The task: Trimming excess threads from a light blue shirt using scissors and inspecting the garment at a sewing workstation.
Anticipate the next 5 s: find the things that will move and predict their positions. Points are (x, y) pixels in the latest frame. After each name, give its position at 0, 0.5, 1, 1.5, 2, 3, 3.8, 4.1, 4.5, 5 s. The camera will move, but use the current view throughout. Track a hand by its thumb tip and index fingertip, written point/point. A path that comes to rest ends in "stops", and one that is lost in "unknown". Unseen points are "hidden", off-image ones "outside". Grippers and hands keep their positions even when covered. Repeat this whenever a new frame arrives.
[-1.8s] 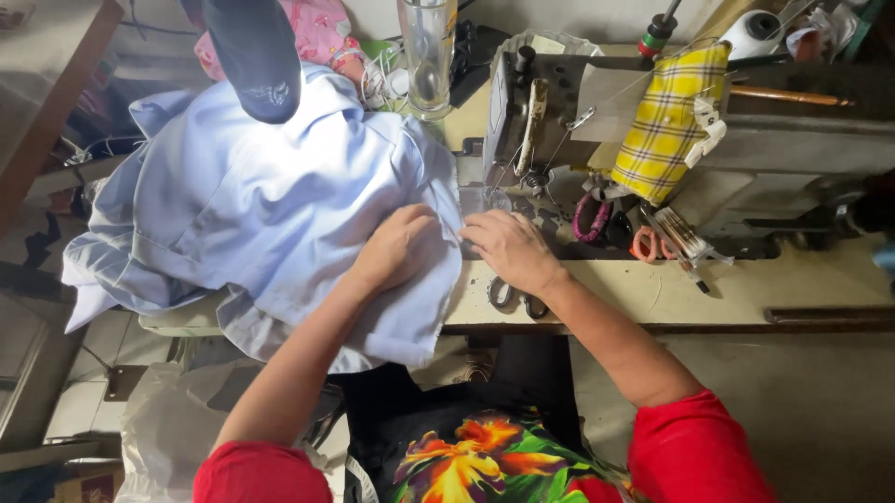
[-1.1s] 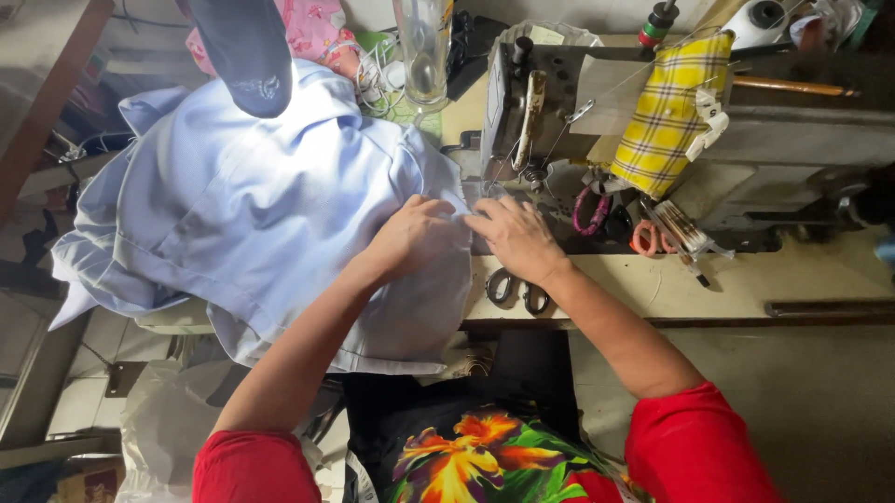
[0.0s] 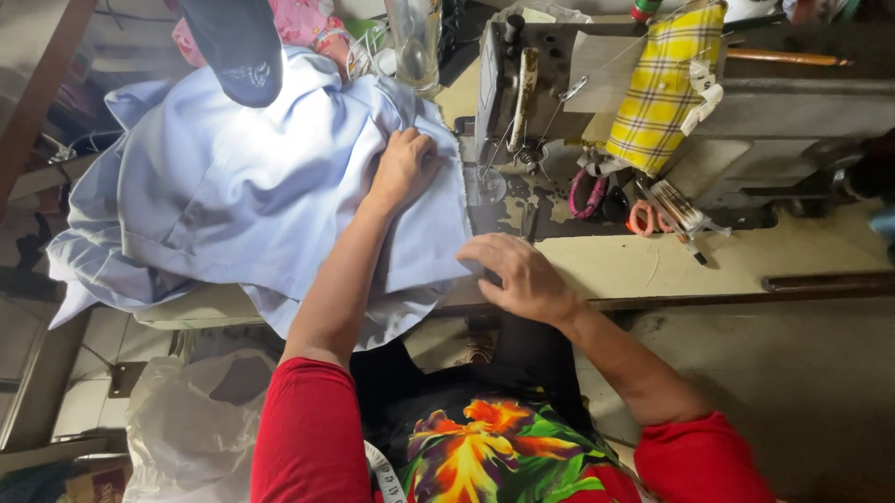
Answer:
light blue shirt: (273, 184) (275, 198) (277, 203) (268, 211) (271, 212) (239, 221) (244, 213) stops
left hand: (439, 164)/(430, 156) (451, 277)/(446, 248) (434, 305)/(440, 279) (391, 286)/(404, 276) (367, 283)/(384, 253) (352, 299)/(351, 274) (404, 288)/(378, 249) (366, 251)/(368, 237) (341, 214)/(344, 205) (407, 213)/(415, 187)
right hand: (479, 278)/(457, 257) (474, 271)/(460, 262) (463, 301)/(453, 298) (470, 296)/(471, 296) (471, 284)/(478, 287) (441, 201)/(449, 210) (445, 192)/(453, 193) (450, 195)/(455, 190) (439, 191)/(445, 184) (432, 196)/(434, 187)

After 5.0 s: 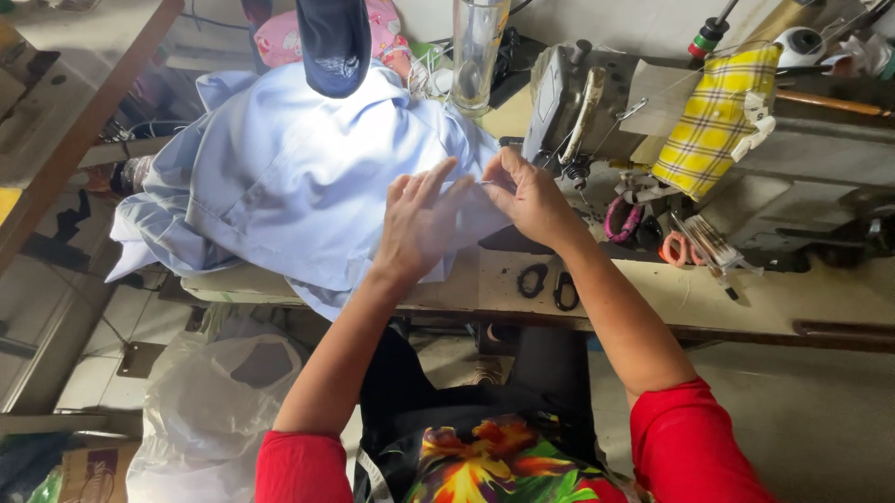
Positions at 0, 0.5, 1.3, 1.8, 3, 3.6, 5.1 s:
light blue shirt: (316, 179) (318, 177) (321, 178) (323, 185) (329, 192) stops
left hand: (459, 205)/(472, 180) (453, 198)/(453, 194) (457, 217)/(460, 203) (464, 239)/(460, 229) (463, 259)/(467, 254) (470, 243)/(476, 252) (486, 280)/(486, 282)
right hand: (485, 192)/(488, 183) (487, 197)/(483, 184) (494, 201)/(491, 202) (485, 253)/(482, 227) (489, 230)/(488, 230) (481, 241)/(485, 238) (507, 247)/(513, 243)

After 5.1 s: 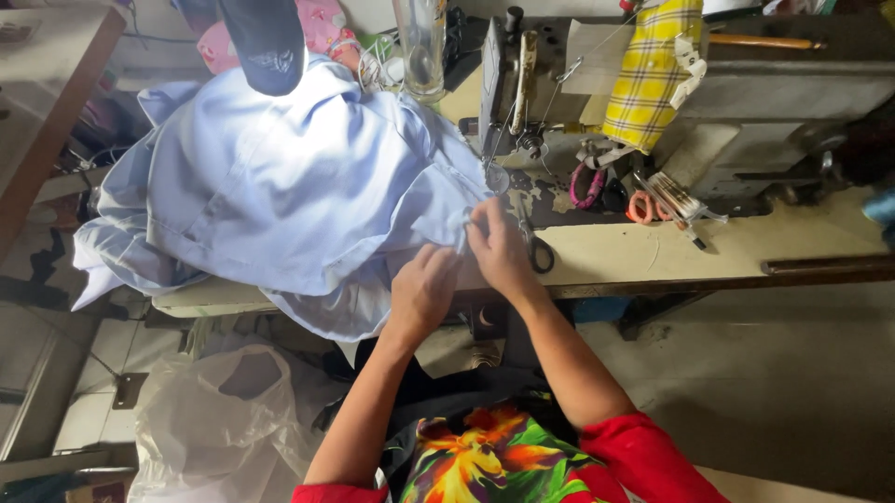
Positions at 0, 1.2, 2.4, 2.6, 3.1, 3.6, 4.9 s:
black-handled scissors: (530, 235) (530, 235) (554, 264) (476, 296) (413, 289) (412, 286) (418, 267)
left hand: (453, 262)/(454, 264) (379, 259)/(391, 249) (525, 278)/(534, 249) (465, 330)/(462, 281) (427, 329)/(416, 291) (436, 316)/(418, 290) (435, 310)/(426, 282)
right hand: (470, 227)/(475, 222) (438, 253)/(438, 249) (431, 258)/(428, 255) (433, 247)/(432, 245) (430, 236)/(428, 234) (426, 234)/(424, 233) (430, 238)/(429, 240)

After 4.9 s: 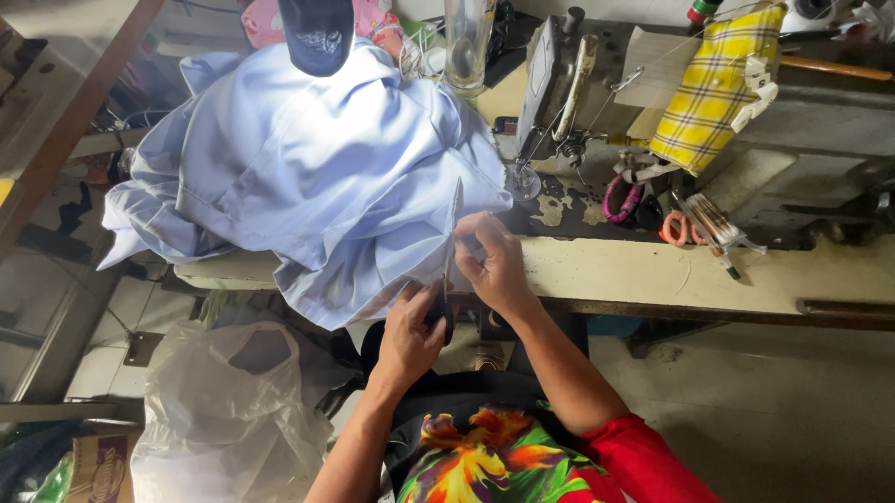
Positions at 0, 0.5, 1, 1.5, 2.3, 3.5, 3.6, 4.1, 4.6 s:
black-handled scissors: (446, 268) (449, 271) (435, 271) (421, 259) (398, 226) (426, 287) stops
left hand: (453, 309)/(446, 280) (462, 310)/(453, 280) (455, 304)/(448, 285) (440, 265)/(423, 240) (432, 245)/(414, 223) (446, 311)/(431, 296) (447, 310)/(431, 298) (446, 309)/(431, 302) (448, 309)/(430, 291)
right hand: (456, 237)/(455, 238) (458, 244)/(457, 244) (446, 261)/(439, 261) (443, 256)/(440, 255) (444, 237)/(442, 235) (430, 229)/(429, 231) stops

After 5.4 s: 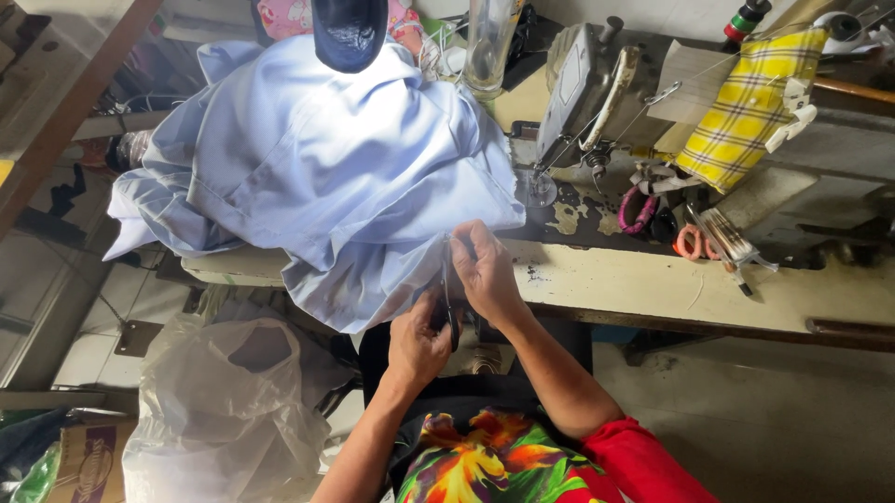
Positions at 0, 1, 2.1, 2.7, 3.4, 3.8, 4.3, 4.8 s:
black-handled scissors: (447, 286) (443, 300) (444, 308) (437, 294) (402, 256) (391, 235) stops
left hand: (465, 313)/(449, 296) (464, 322)/(456, 306) (463, 330)/(459, 308) (457, 316)/(452, 311) (431, 268)/(417, 253) (430, 248)/(413, 236) stops
right hand: (456, 241)/(454, 245) (457, 243)/(455, 247) (456, 245)/(453, 250) (445, 260)/(446, 257) (456, 255)/(457, 255) (458, 240)/(462, 234) (485, 226)/(486, 216) (452, 239)/(453, 242)

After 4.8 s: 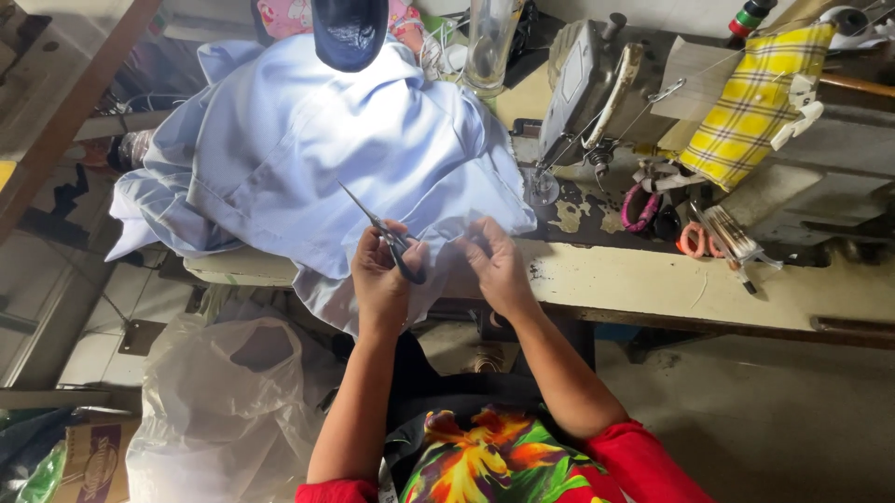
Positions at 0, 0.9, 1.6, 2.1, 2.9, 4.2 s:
black-handled scissors: (385, 235) (414, 251) (436, 304) (429, 301) (431, 299) (400, 252)
left hand: (429, 244)/(408, 231) (437, 261)/(422, 242) (455, 326)/(437, 298) (443, 327)/(422, 321) (444, 325)/(428, 302) (421, 263)/(408, 245)

